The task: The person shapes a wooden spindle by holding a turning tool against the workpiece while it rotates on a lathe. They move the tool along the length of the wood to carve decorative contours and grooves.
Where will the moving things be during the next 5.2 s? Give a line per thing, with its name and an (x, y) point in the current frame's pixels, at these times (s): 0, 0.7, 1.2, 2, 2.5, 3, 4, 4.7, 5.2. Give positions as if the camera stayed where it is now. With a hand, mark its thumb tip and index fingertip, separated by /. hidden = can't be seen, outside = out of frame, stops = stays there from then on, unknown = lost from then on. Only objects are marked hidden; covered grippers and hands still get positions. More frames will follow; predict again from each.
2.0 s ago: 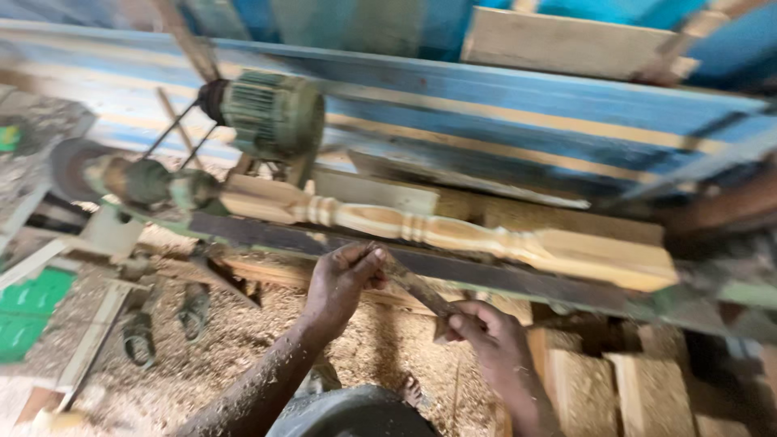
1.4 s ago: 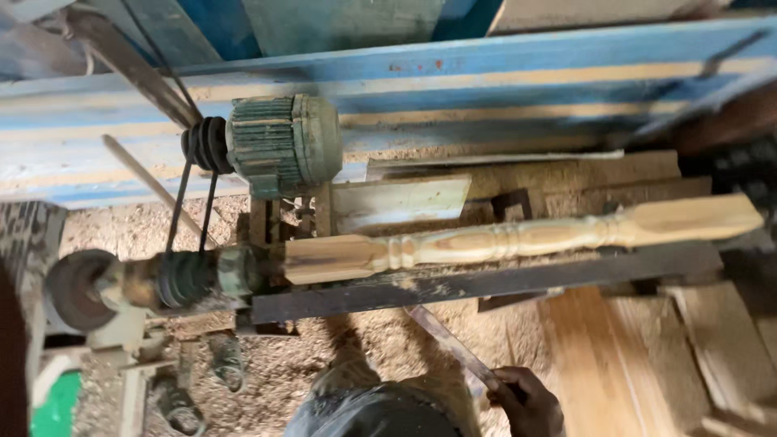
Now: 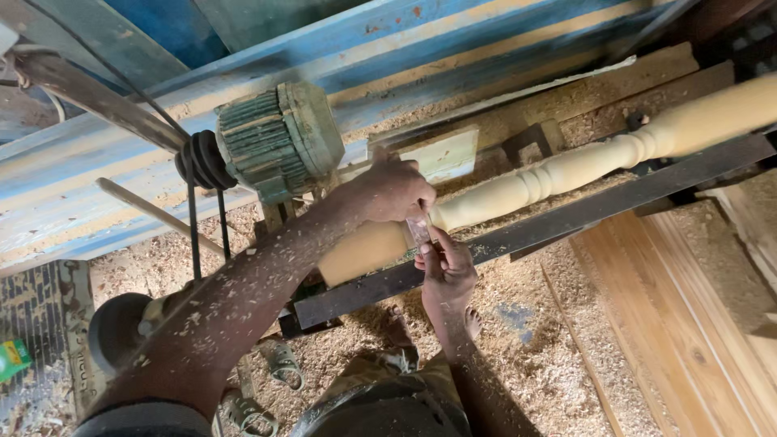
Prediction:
flat narrow brown turning tool: (420, 233) (409, 228) (409, 227) (406, 227) (408, 224) (409, 223) (422, 220) (425, 212) (424, 213)
left hand: (420, 225)/(423, 214) (414, 225)/(413, 208) (412, 222)/(411, 208) (409, 223)/(407, 209) (408, 223)/(406, 209) (415, 219)/(411, 204) (393, 211)/(419, 213) stops
right hand: (429, 243)/(433, 229) (412, 236)/(418, 222) (412, 239)/(417, 222) (410, 238)/(415, 225) (409, 237)/(415, 224) (417, 233)/(418, 219) (436, 241)/(433, 226) (436, 239)/(435, 214) (437, 236)/(436, 213)

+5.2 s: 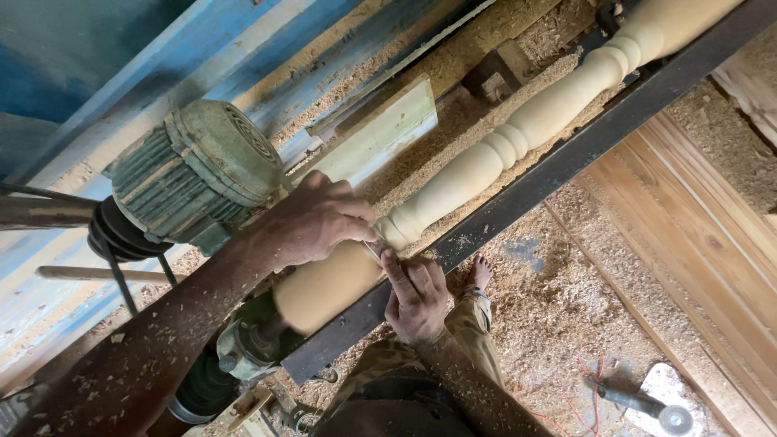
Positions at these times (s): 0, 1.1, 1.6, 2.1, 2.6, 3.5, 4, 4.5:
left hand: (340, 253)/(370, 245) (333, 264)/(364, 252) (349, 261)/(372, 250) (330, 267)/(362, 252) (357, 265)/(371, 254) (338, 260)/(360, 258) (375, 239)/(372, 230) (379, 262)/(370, 237)
right hand: (398, 270)/(387, 251) (392, 274)/(377, 257) (395, 275)/(385, 253) (393, 275)/(378, 259) (391, 278)/(385, 256) (392, 279)/(375, 262) (402, 272)/(406, 249) (386, 277)/(386, 262)

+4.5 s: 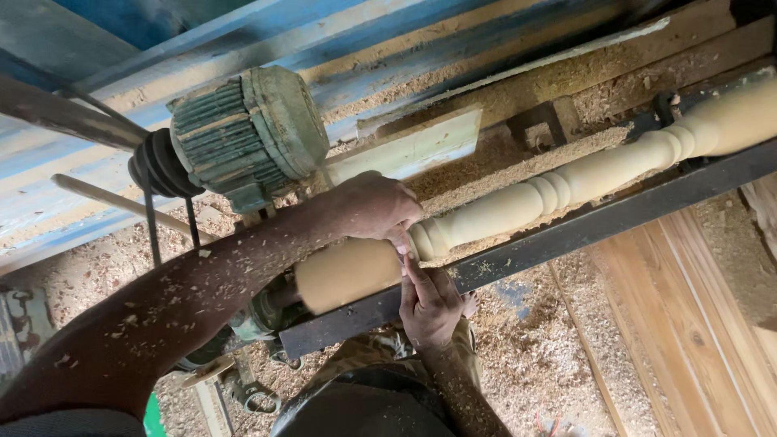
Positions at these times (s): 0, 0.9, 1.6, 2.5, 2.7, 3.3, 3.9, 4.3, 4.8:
flat narrow brown turning tool: (403, 251) (412, 249) (413, 245) (425, 235) (420, 236) (425, 236) (426, 238) (432, 240) (423, 240)
left hand: (402, 253)/(399, 228) (407, 249)/(405, 223) (407, 227)/(397, 221) (389, 225)/(413, 228) (384, 230)/(408, 229) (404, 222)/(428, 227) (391, 226)/(419, 231) (406, 227)/(430, 231) (383, 233)/(413, 235)
right hand: (404, 270)/(408, 255) (415, 263)/(421, 260) (421, 252)/(426, 253) (441, 256)/(438, 240) (441, 257)/(435, 239) (439, 273)/(440, 246) (445, 260)/(445, 239) (444, 271)/(451, 244) (445, 258)/(442, 239)

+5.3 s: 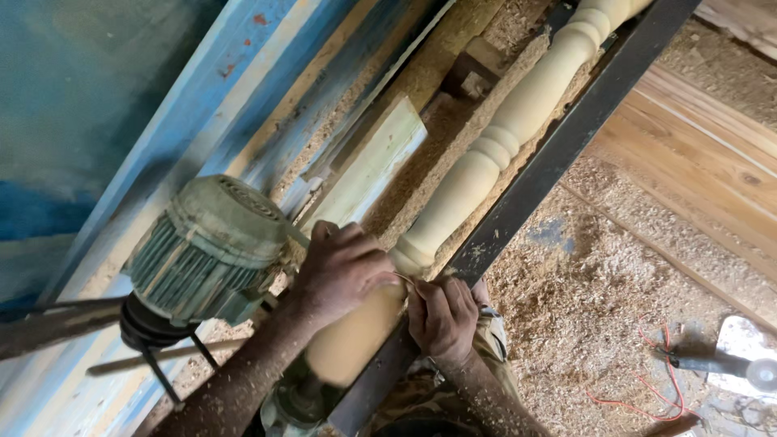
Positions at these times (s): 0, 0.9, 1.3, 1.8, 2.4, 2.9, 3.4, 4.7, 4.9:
flat narrow brown turning tool: (408, 282) (406, 283) (409, 274) (409, 265) (395, 275) (390, 287) (385, 283) (416, 271) (418, 271)
left hand: (394, 287)/(389, 275) (391, 286)/(385, 270) (399, 276)/(392, 266) (397, 265)/(396, 258) (359, 277)/(382, 271) (359, 288)/(384, 281) (352, 285)/(374, 278) (406, 271)/(399, 254) (412, 273)/(401, 259)
right hand: (412, 287)/(420, 287) (409, 289)/(415, 293) (414, 279)/(420, 280) (417, 271)/(421, 267) (425, 304)/(409, 278) (419, 302)/(406, 287) (409, 300)/(401, 288) (426, 282)/(431, 275) (429, 283)/(435, 276)

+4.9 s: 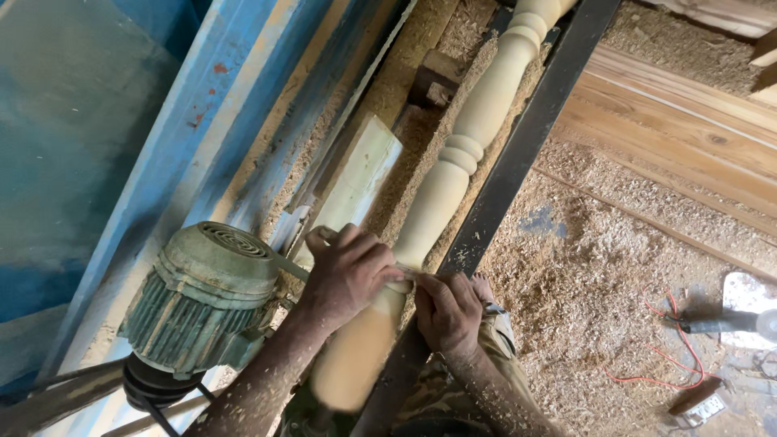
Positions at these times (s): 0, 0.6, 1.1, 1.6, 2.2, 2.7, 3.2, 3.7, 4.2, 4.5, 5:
flat narrow brown turning tool: (407, 274) (417, 266) (414, 273) (410, 275) (411, 277) (420, 272) (419, 281) (415, 271) (392, 281) (424, 276) (474, 295)
left hand: (401, 277)/(387, 265) (408, 265)/(399, 263) (411, 280)/(399, 263) (410, 279)/(391, 269) (410, 280)/(397, 272) (415, 274)/(400, 270) (411, 283)/(401, 277) (402, 278)/(399, 284) (365, 305)/(384, 271) (399, 282)/(408, 265) (442, 332)/(438, 323)
right hand: (419, 284)/(423, 276) (426, 276)/(425, 264) (415, 277)/(421, 277) (412, 279)/(419, 279) (414, 282)/(421, 281) (418, 280)/(427, 277) (419, 285)/(428, 289) (424, 272)/(417, 277) (420, 305)/(403, 267) (441, 296)/(425, 274) (446, 279)/(431, 280)

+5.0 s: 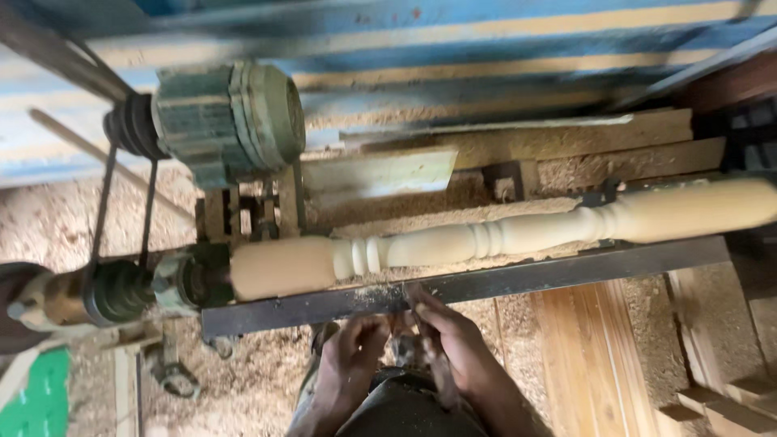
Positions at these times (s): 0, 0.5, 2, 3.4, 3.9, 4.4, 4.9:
flat narrow brown turning tool: (425, 334) (409, 323) (404, 322) (414, 318) (407, 320) (412, 306) (415, 249)
left hand: (383, 332)/(383, 324) (382, 344)/(386, 337) (389, 327)/(395, 308) (399, 318)/(404, 300) (395, 329)/(406, 315) (394, 292)/(393, 267) (419, 241)/(410, 232)
right hand: (422, 305)/(407, 296) (404, 287)/(395, 287) (397, 293)/(388, 292) (414, 284)/(402, 287) (402, 291)/(393, 299) (415, 303)/(397, 299) (422, 271)/(424, 254)

